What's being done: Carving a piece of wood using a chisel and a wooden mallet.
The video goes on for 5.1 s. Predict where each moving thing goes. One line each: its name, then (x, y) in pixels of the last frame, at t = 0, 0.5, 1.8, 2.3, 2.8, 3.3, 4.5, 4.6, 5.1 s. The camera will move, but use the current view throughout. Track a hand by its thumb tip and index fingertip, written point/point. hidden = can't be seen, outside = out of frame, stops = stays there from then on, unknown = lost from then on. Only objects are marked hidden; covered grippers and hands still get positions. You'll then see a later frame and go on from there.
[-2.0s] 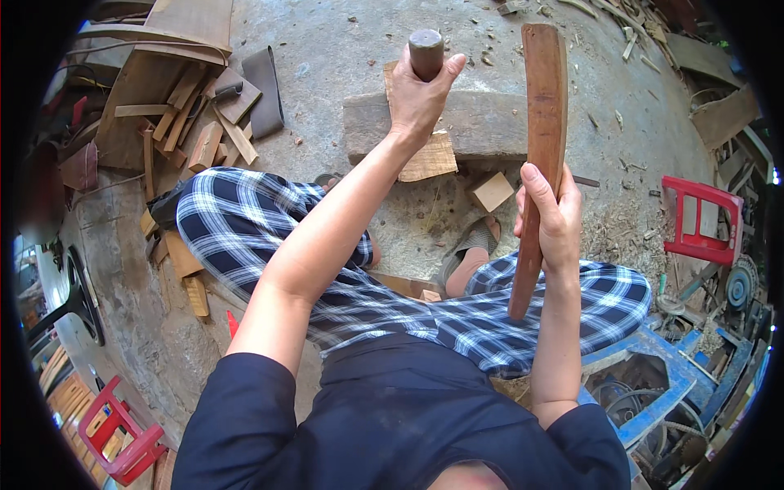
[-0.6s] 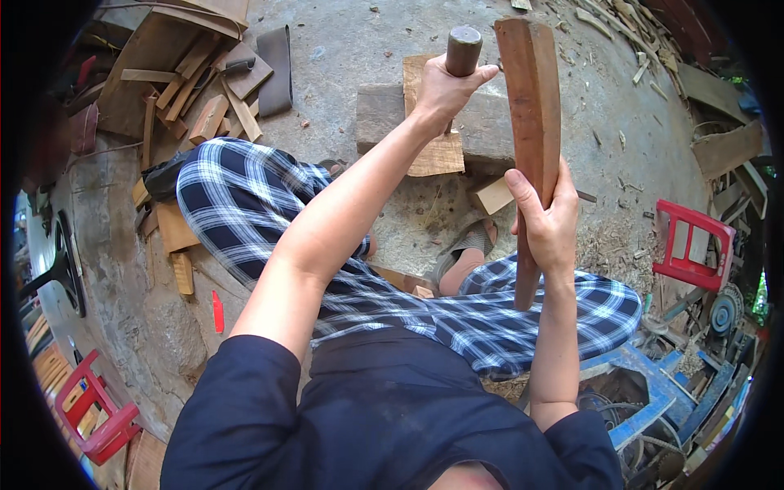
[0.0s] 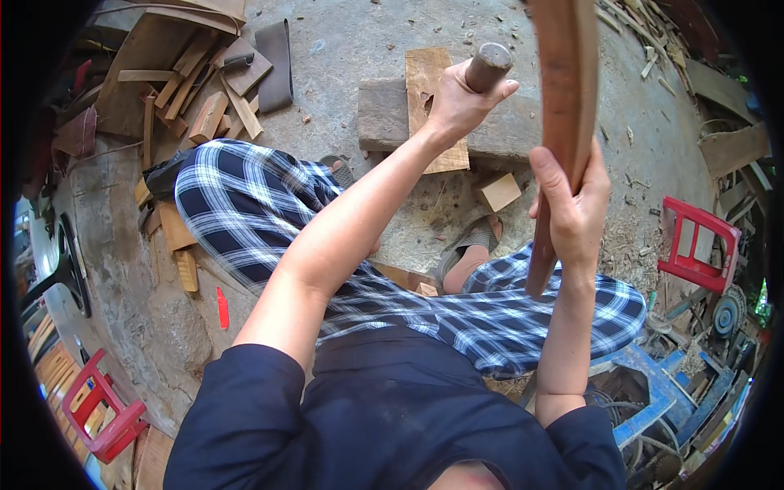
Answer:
wooden-handled chisel: (481, 76) (496, 98) (459, 75) (466, 99) (446, 57) (453, 65) (435, 49) (442, 55) (475, 87)
long wooden mallet: (565, 129) (585, 124) (545, 145) (527, 138) (540, 146) (545, 149) (554, 157) (552, 159) (589, 145)
left hand: (516, 89)/(500, 85) (526, 112)/(513, 99) (500, 84)/(477, 92) (506, 109)/(501, 99) (486, 66)/(469, 74) (487, 76)/(477, 77) (478, 53)/(459, 55) (483, 63)/(465, 64) (511, 98)/(494, 102)
right hand: (536, 146)/(549, 138) (547, 143)/(568, 136) (517, 162)/(533, 154) (500, 150)/(532, 134) (508, 154)/(534, 138) (516, 159)/(533, 145) (531, 159)/(540, 146) (526, 166)/(536, 157) (555, 134)/(574, 106)

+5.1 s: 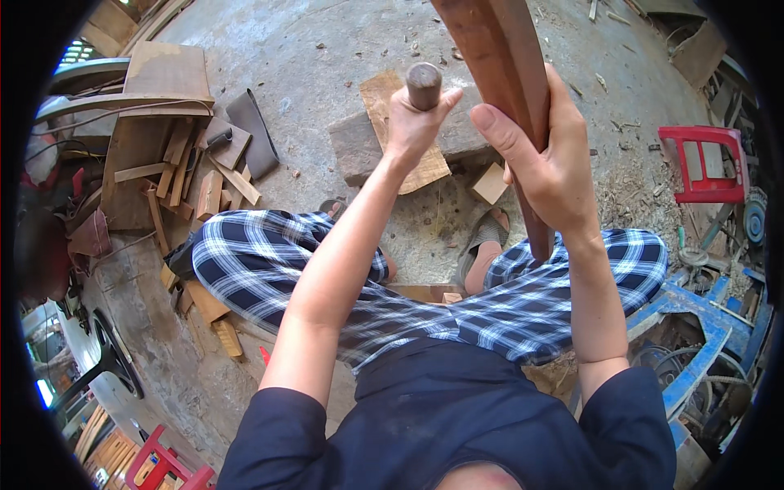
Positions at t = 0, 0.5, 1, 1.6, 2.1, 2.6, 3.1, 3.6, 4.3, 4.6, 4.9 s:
wooden-handled chisel: (424, 96) (433, 113) (441, 113) (380, 90) (405, 99) (440, 115) (385, 76) (418, 100) (379, 92) (399, 104) (410, 109)
long wooden mallet: (521, 108) (484, 122) (505, 136) (509, 141) (515, 100) (488, 124) (508, 132) (523, 112) (489, 142) (493, 145) (497, 140)
left hand: (459, 93)/(446, 103) (469, 121)/(467, 108) (471, 116)/(464, 107) (414, 78)/(401, 88) (439, 91)/(425, 99) (472, 119)/(464, 105) (422, 62)/(407, 75) (451, 98)/(438, 102) (413, 75)/(400, 89) (431, 100)/(418, 102) (442, 102)/(431, 110)
right hand: (476, 114)/(497, 78) (461, 143)/(490, 111) (478, 167)/(503, 149) (487, 162)/(500, 153) (488, 138)/(503, 125) (470, 153)/(503, 126) (482, 156)/(500, 139) (496, 144)/(511, 132) (470, 168)/(493, 146) (471, 169)/(491, 151) (475, 163)/(494, 149)

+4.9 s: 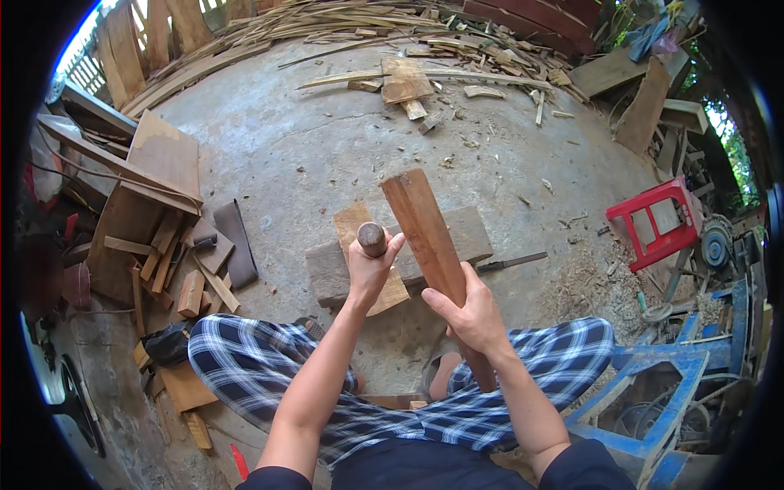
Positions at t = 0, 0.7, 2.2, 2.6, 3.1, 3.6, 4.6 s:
wooden-handled chisel: (374, 244) (357, 229) (362, 229) (388, 235) (407, 252) (371, 220) (361, 216)
long wooden mallet: (443, 269) (457, 261) (448, 262) (473, 231) (436, 253) (473, 257) (455, 262)
left hand: (400, 237)/(391, 244) (389, 220)/(375, 229) (392, 220)/(380, 228) (416, 230)/(406, 231) (433, 253)/(424, 244) (403, 214)/(388, 220) (391, 210)/(379, 216)
right hand: (425, 291)/(442, 276) (439, 281)/(450, 274) (426, 287)/(443, 274) (440, 261)/(458, 242) (423, 279)/(447, 255) (453, 272)/(464, 267) (438, 281)/(450, 276)

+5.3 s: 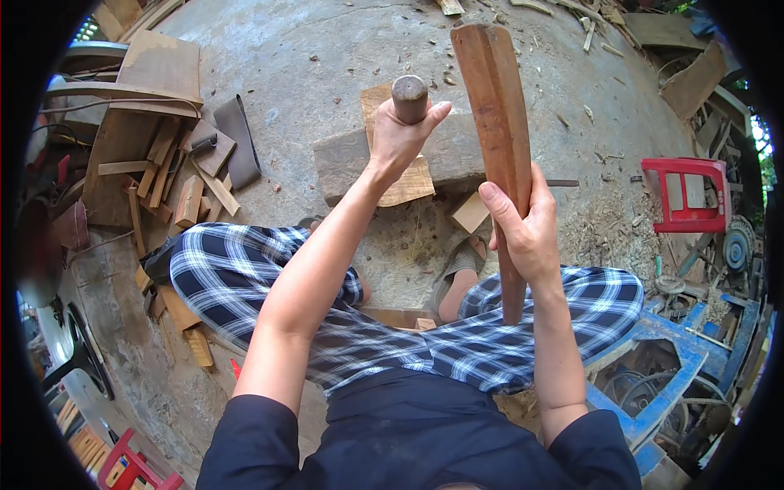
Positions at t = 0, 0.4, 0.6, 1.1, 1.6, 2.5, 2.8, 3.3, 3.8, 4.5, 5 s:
wooden-handled chisel: (410, 109) (437, 126) (440, 141) (386, 112) (411, 111) (437, 141) (418, 110) (413, 113) (419, 123) (358, 108) (402, 114)
long wooden mallet: (507, 163) (544, 134) (489, 156) (499, 168) (535, 141) (482, 160) (505, 158) (513, 162) (499, 145) (535, 168) (511, 169)
left hand: (448, 110)/(432, 117) (470, 129)/(453, 123) (473, 146)/(464, 131) (421, 100)/(408, 110) (447, 113)/(433, 119) (465, 137)/(458, 120) (449, 102)/(435, 107) (449, 113)/(431, 122) (449, 123)/(444, 122) (389, 88)/(384, 104) (439, 114)/(421, 118)
right hand: (486, 183)/(496, 177) (516, 163)/(526, 140) (470, 182)/(501, 161) (473, 192)/(494, 177) (505, 163)/(519, 150) (465, 186)/(491, 165) (479, 185)/(498, 172) (487, 183)/(503, 176) (467, 175)/(498, 149) (509, 172)/(519, 166) (485, 185)/(498, 172)

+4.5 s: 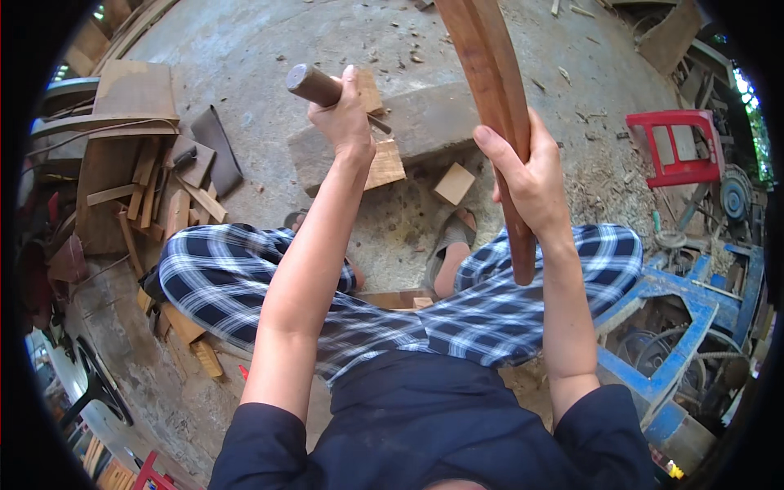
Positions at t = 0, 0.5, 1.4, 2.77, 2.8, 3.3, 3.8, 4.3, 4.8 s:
wooden-handled chisel: (326, 93) (369, 93) (384, 105) (410, 107) (409, 107) (341, 85) (389, 88) (420, 109) (371, 76)
long wooden mallet: (506, 122) (481, 126) (444, 125) (466, 113) (471, 111) (477, 136) (475, 127) (464, 114) (468, 121)
left hand: (353, 69)/(351, 85) (407, 87)/(389, 93) (421, 98)/(414, 94) (442, 106)/(429, 95) (440, 105)/(428, 96) (374, 71)/(362, 84) (424, 87)/(408, 98) (453, 112)/(442, 97) (402, 66)/(394, 79)
right hand: (477, 128)/(491, 124) (453, 143)/(469, 132) (421, 147)/(452, 122) (448, 126)/(474, 108) (449, 131)/(476, 112) (452, 144)/(462, 141) (455, 150)/(466, 143) (444, 138)/(470, 115) (441, 148)/(465, 135)

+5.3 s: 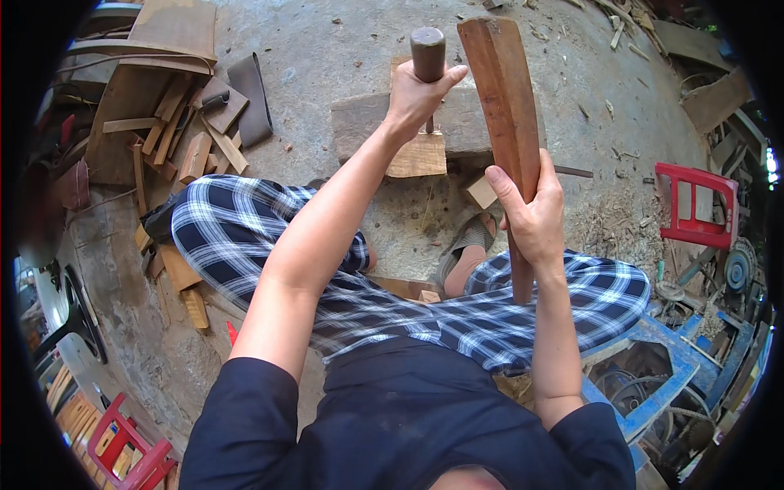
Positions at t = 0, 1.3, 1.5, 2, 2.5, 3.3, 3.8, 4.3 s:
wooden-handled chisel: (429, 67) (427, 65) (451, 84) (474, 111) (467, 111) (462, 123) (421, 61) (451, 82)
long wooden mallet: (516, 147) (535, 146) (558, 132) (569, 130) (517, 142) (509, 143) (527, 141) (548, 124)
left hand: (464, 72)/(450, 80) (464, 66)/(449, 75) (485, 90)/(467, 97) (495, 119)/(486, 108) (497, 119)/(492, 108) (490, 132)/(491, 119) (455, 66)/(442, 72) (482, 89)/(470, 85)
right hand: (491, 167)/(510, 160) (511, 159)/(522, 158) (535, 154)/(540, 147) (521, 162)/(540, 155) (494, 160)/(521, 146) (487, 168)/(520, 149) (500, 163)/(519, 152) (514, 134)/(532, 121)

